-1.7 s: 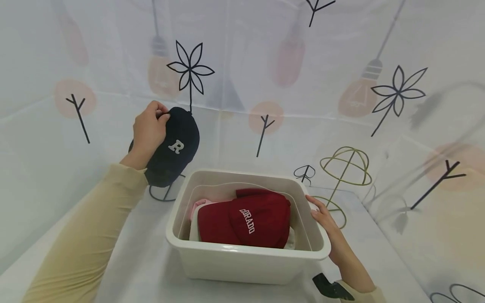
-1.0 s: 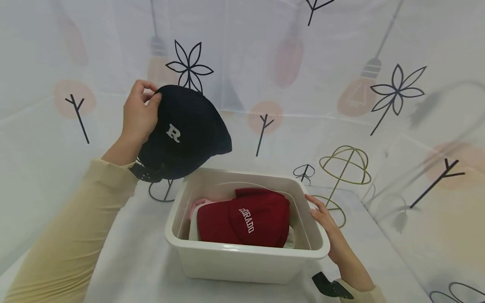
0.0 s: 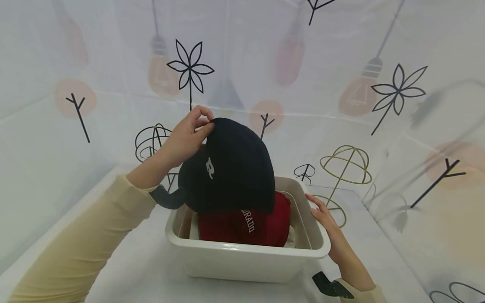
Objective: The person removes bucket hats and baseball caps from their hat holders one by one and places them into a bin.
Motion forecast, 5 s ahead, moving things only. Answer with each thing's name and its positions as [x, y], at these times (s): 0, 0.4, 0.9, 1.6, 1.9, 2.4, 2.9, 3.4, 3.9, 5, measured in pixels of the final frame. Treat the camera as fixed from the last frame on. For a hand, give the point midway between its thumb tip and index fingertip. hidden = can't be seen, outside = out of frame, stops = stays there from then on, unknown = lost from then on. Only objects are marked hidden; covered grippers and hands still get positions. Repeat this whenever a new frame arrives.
dark navy baseball cap with white R: [227, 167] [237, 188] [241, 205] [245, 209] [249, 214] [254, 222] [254, 222] [248, 218] [243, 216] [243, 216]
left hand: [219, 123] [232, 144] [234, 167] [260, 190] [263, 206] [264, 221] [265, 223] [261, 208] [248, 192] [187, 181]

